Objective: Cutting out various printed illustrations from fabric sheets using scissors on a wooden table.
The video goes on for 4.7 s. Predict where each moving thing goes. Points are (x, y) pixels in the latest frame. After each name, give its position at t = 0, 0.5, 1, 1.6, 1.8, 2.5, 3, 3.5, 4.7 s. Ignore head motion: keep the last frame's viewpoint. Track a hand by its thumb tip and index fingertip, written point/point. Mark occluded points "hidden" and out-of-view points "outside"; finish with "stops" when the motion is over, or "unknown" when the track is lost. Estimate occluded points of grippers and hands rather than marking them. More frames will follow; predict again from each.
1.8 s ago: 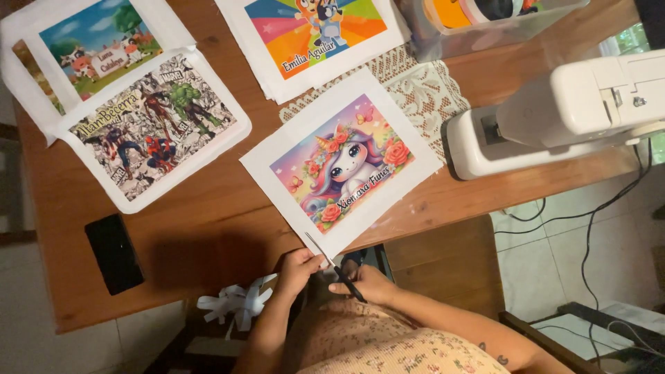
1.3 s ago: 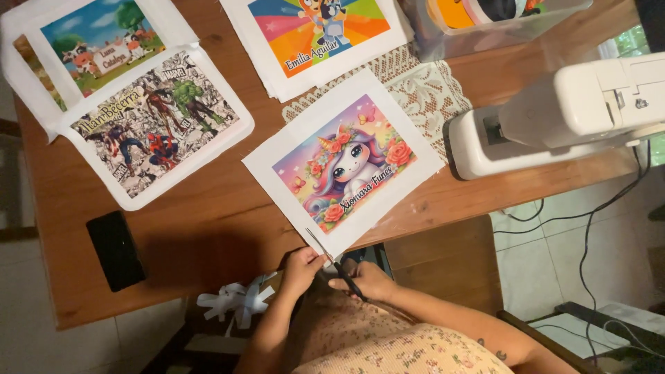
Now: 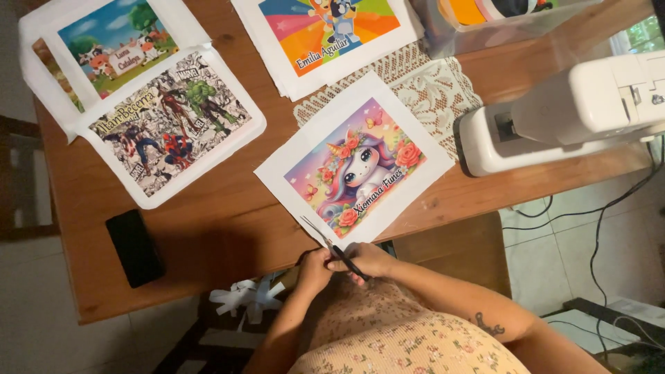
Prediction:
black-handled scissors: (334, 248) (328, 245) (322, 240) (314, 234) (312, 232) (300, 223) (291, 218) (284, 212) (272, 201)
left hand: (337, 263)/(337, 259) (334, 263)/(336, 262) (336, 260)/(337, 265) (343, 263)/(342, 268) (342, 263)/(339, 268) (346, 265)/(339, 269) (344, 266)/(339, 266) (346, 269)/(341, 269) (338, 285)/(335, 290)
right hand: (331, 271)/(346, 275) (330, 267)/(341, 270) (330, 260)/(334, 263) (322, 252)/(329, 258) (310, 248)/(327, 253) (293, 242)/(315, 228) (285, 236)/(304, 236) (275, 231)/(297, 232) (268, 215)/(290, 218)

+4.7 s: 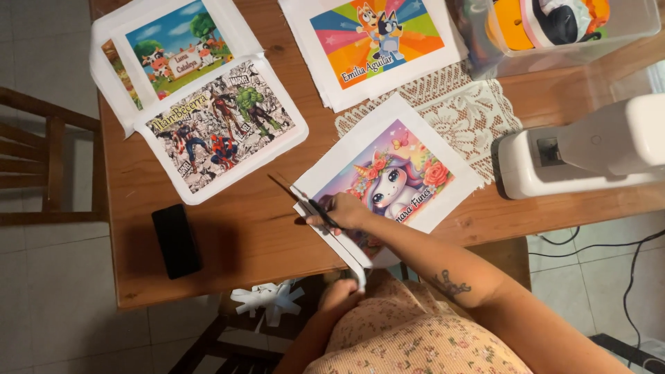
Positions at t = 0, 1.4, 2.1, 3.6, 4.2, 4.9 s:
black-handled scissors: (310, 206) (433, 189) (414, 222) (395, 273) stops
unicorn print fabric sheet: (387, 184) (395, 183) (384, 174) (376, 160) stops
left hand: (364, 295)/(360, 299) (393, 248)/(382, 224) (363, 212)/(358, 186) (352, 248)/(350, 249) (363, 249)/(360, 254) (362, 252)/(359, 254)
right hand: (306, 219)/(325, 223) (450, 208)/(460, 183) (428, 243)/(434, 215) (393, 294)/(405, 298) (389, 294)/(402, 299) (387, 295)/(403, 300)

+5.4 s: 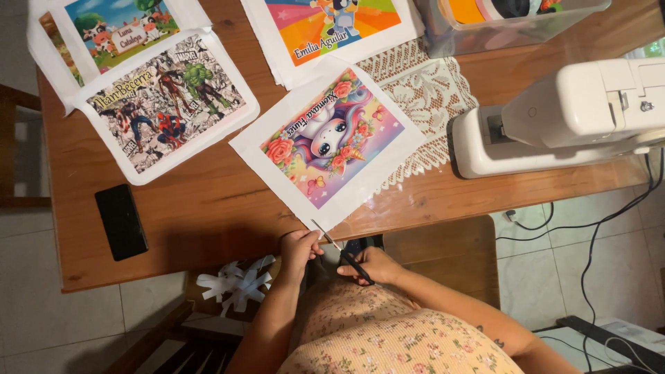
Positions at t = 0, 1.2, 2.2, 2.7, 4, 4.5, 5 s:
black-handled scissors: (344, 253) (333, 244) (323, 238) (316, 234) (298, 218) (294, 214) (287, 209)
unicorn print fabric sheet: (330, 139) (331, 140) (330, 146) (330, 148) stops
left hand: (318, 233)/(317, 234) (319, 235)/(320, 240) (321, 242)/(324, 243) (321, 243)/(323, 242) (322, 244)/(325, 253) (323, 244)/(320, 249) (323, 246)/(319, 249)
right hand: (336, 274)/(355, 280) (324, 264)/(344, 269) (316, 258)/(336, 262) (316, 254)/(328, 258) (306, 238)/(313, 244) (295, 233)/(309, 239) (289, 227)/(302, 232)

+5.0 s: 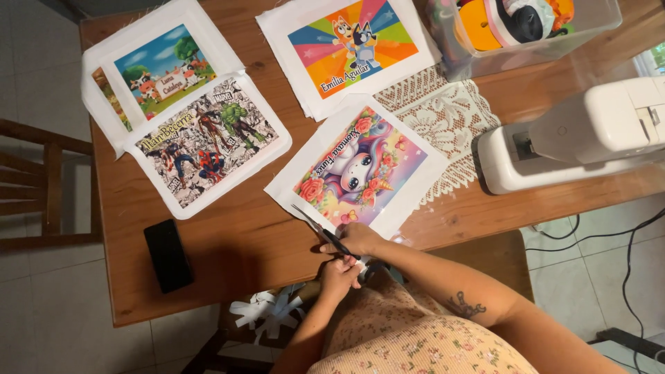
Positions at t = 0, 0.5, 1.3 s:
black-handled scissors: (324, 233) (319, 229) (305, 218)
right hand: (328, 250)/(339, 254) (323, 242)/(330, 240) (298, 236)/(316, 236)

